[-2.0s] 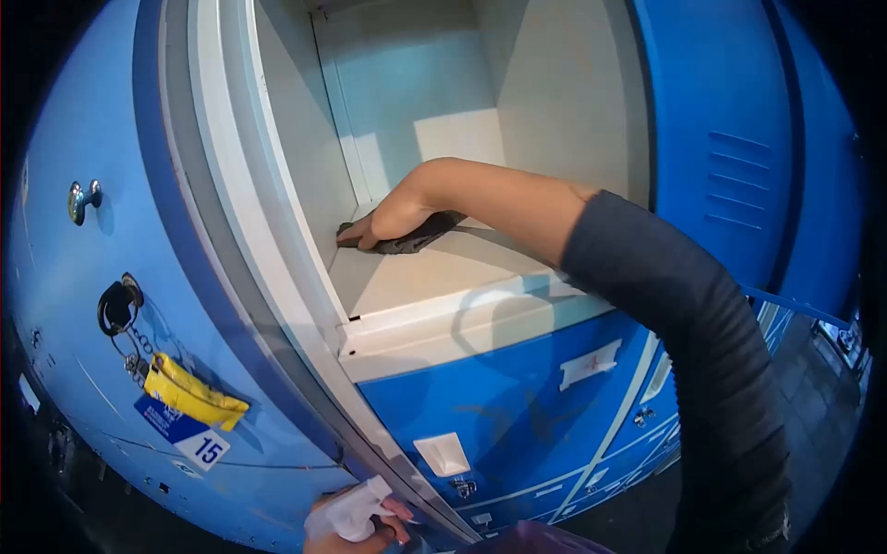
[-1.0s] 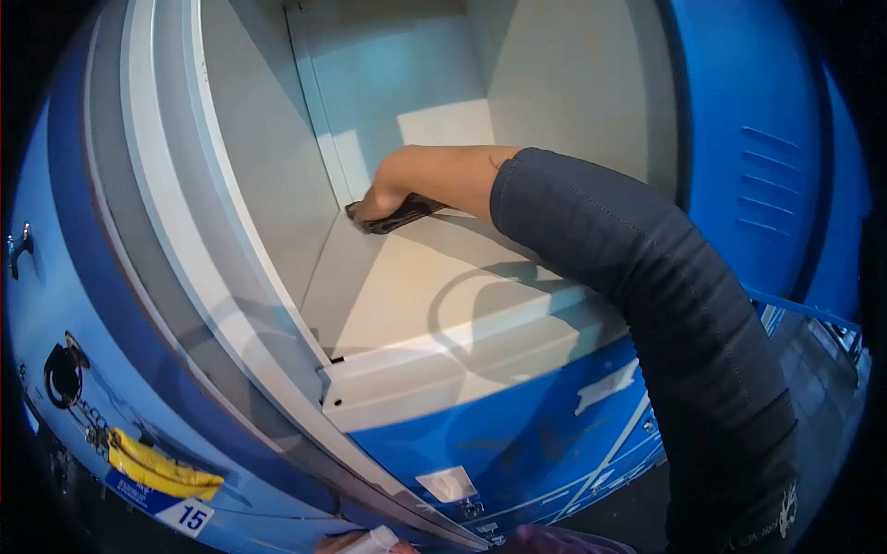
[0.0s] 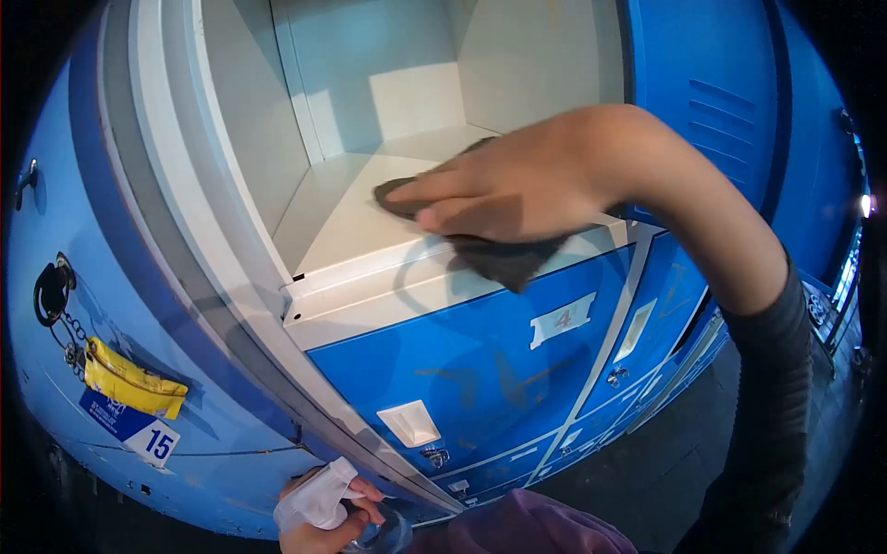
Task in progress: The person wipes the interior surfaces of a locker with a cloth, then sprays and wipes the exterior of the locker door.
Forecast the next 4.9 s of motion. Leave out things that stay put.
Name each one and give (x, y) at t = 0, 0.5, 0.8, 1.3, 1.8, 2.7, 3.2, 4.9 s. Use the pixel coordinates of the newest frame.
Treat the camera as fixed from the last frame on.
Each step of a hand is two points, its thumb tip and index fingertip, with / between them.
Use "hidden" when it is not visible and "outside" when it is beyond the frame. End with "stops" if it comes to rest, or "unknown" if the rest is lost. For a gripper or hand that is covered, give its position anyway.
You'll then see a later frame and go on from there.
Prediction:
dark grey cleaning cloth: (492, 242) (437, 166) (440, 143) (447, 152) (544, 249) (436, 142) (377, 158) hidden
clear spray bottle with white trigger: (344, 512) (336, 509) (355, 492) (336, 504) (348, 514) (343, 490) (341, 513) hidden
left hand: (357, 514)/(351, 474) (365, 526)/(365, 489) (356, 517)/(362, 490) (366, 519)/(367, 493) (368, 521)/(357, 484) (362, 531)/(364, 501) (367, 523)/(367, 492) unknown
right hand: (428, 218)/(410, 196) (381, 167)/(389, 158) (416, 137)/(429, 127) (424, 145)/(436, 139) (477, 196)/(484, 171) (399, 142)/(421, 133) (320, 206)/(330, 186) unknown

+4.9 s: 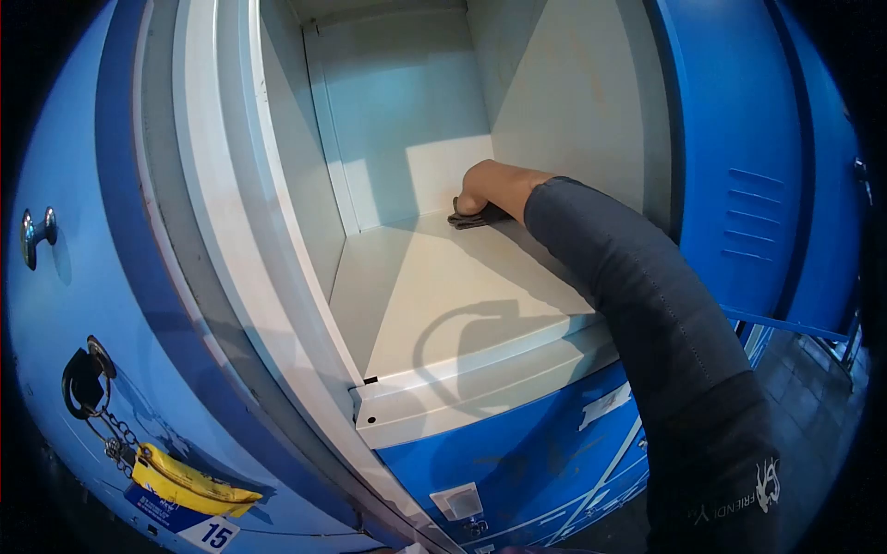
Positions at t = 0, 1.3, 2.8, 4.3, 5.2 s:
dark grey cleaning cloth: hidden (486, 246) (571, 310) (409, 274) (397, 259)

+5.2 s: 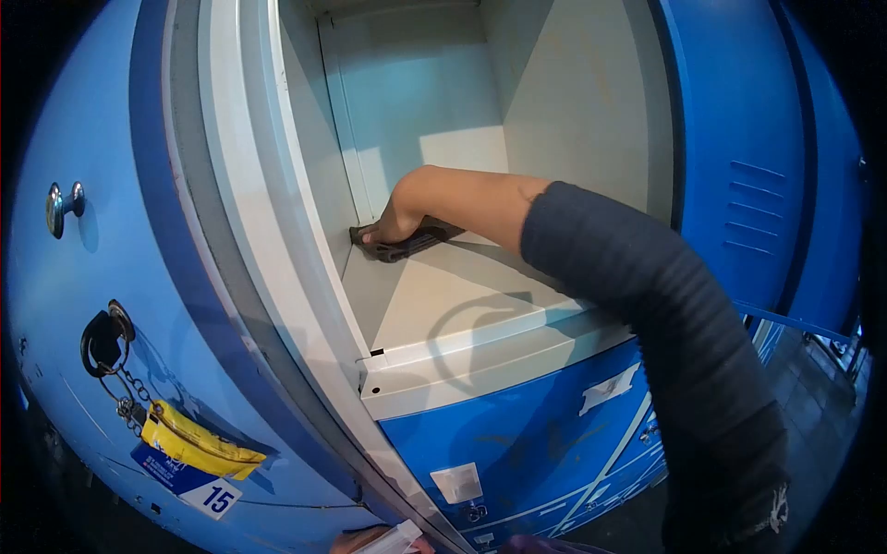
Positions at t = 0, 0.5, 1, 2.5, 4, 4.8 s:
dark grey cleaning cloth: (407, 244) (493, 214) (401, 234) (513, 230) (579, 286) (578, 294)
clear spray bottle with white trigger: (391, 542) hidden hidden outside outside outside
left hand: outside/(421, 531) outside/(419, 530) outside/(421, 525) outside outside outside/(471, 546)
right hand: (372, 236)/(376, 226) (478, 208)/(491, 204) (382, 234)/(393, 233) (489, 228)/(497, 222) (565, 296)/(542, 262) (547, 295)/(558, 276)

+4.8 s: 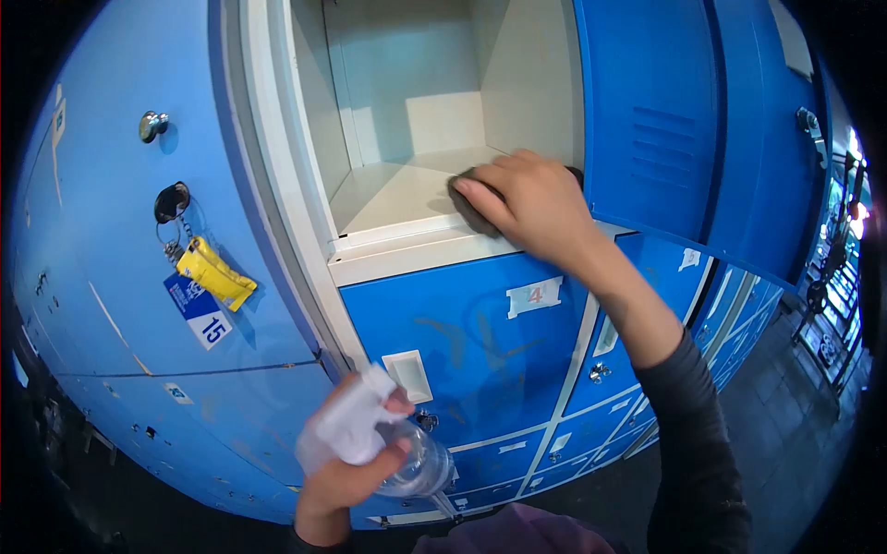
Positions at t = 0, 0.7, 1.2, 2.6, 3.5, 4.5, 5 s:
dark grey cleaning cloth: (492, 205) (729, 339) (640, 82) (544, 69) (512, 83) (492, 63) outside
clear spray bottle with white trigger: (383, 443) (478, 253) (394, 392) (435, 411) (430, 406) (444, 403) (440, 398)
left hand: (405, 448)/(393, 392) (491, 195)/(482, 151) (420, 398)/(422, 327) (425, 432)/(434, 407) (425, 428)/(431, 399) (433, 440)/(434, 405) (442, 434)/(429, 376)
right hand: (462, 200)/(480, 194) (763, 374)/(762, 325) (609, 188)/(609, 101) (549, 113)/(535, 87) (509, 109)/(499, 90) (494, 81)/(489, 68) (480, 8)/outside

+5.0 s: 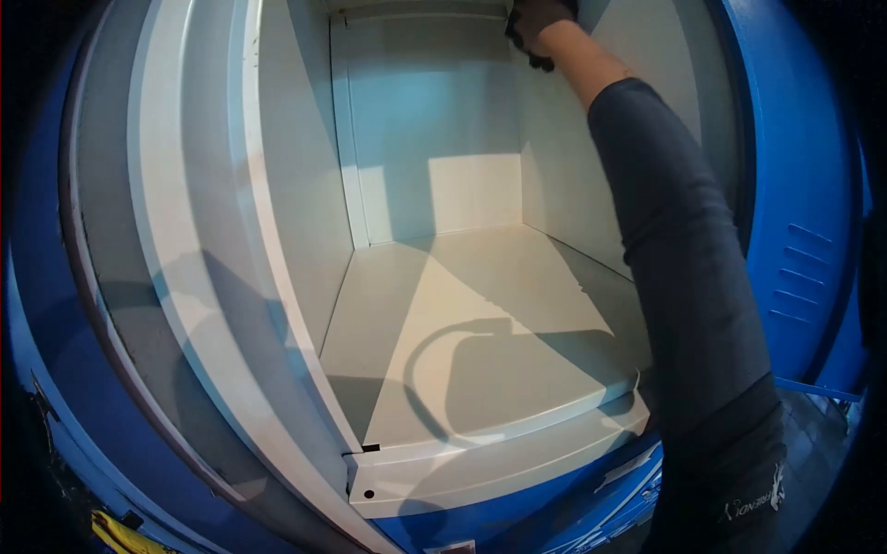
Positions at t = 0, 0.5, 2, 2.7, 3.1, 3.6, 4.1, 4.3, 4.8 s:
dark grey cleaning cloth: (535, 28) (536, 103) (562, 91) (617, 15) (641, 220) (625, 16) (661, 154) (633, 25) (665, 225)
left hand: outside/(482, 553) outside outside outside outside outside outside stops
right hand: (526, 45)/(526, 24) (546, 137)/(532, 111) (553, 127)/(544, 104) (622, 71)/(595, 22) (652, 270)/(616, 240) (639, 53)/(614, 14) (663, 206)/(644, 155) (650, 71)/(637, 42) (669, 272)/(680, 235)

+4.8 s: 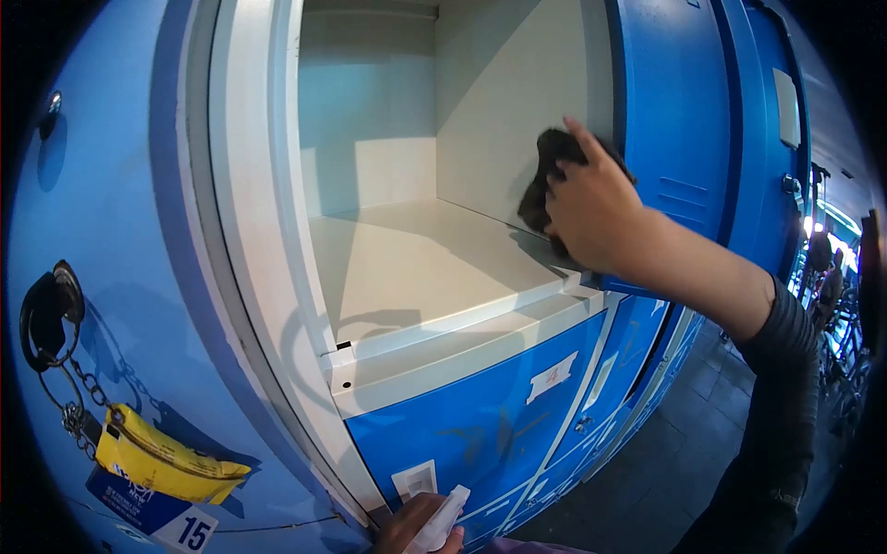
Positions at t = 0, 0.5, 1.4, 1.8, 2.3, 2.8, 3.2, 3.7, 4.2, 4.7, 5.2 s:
dark grey cleaning cloth: (557, 187) (528, 30) (520, 26) (559, 180) (522, 25) (516, 128) (508, 38) (490, 79) (491, 64) (512, 27) (488, 104)
right hand: (561, 221)/(571, 195) (541, 52)/(542, 30) (536, 55)/(535, 21) (562, 234)/(550, 189) (540, 52)/(527, 18) (534, 153)/(519, 136) (518, 45)/(519, 30) (479, 109)/(485, 78) (489, 88)/(489, 54) (498, 41)/(500, 17) (480, 132)/(479, 108)

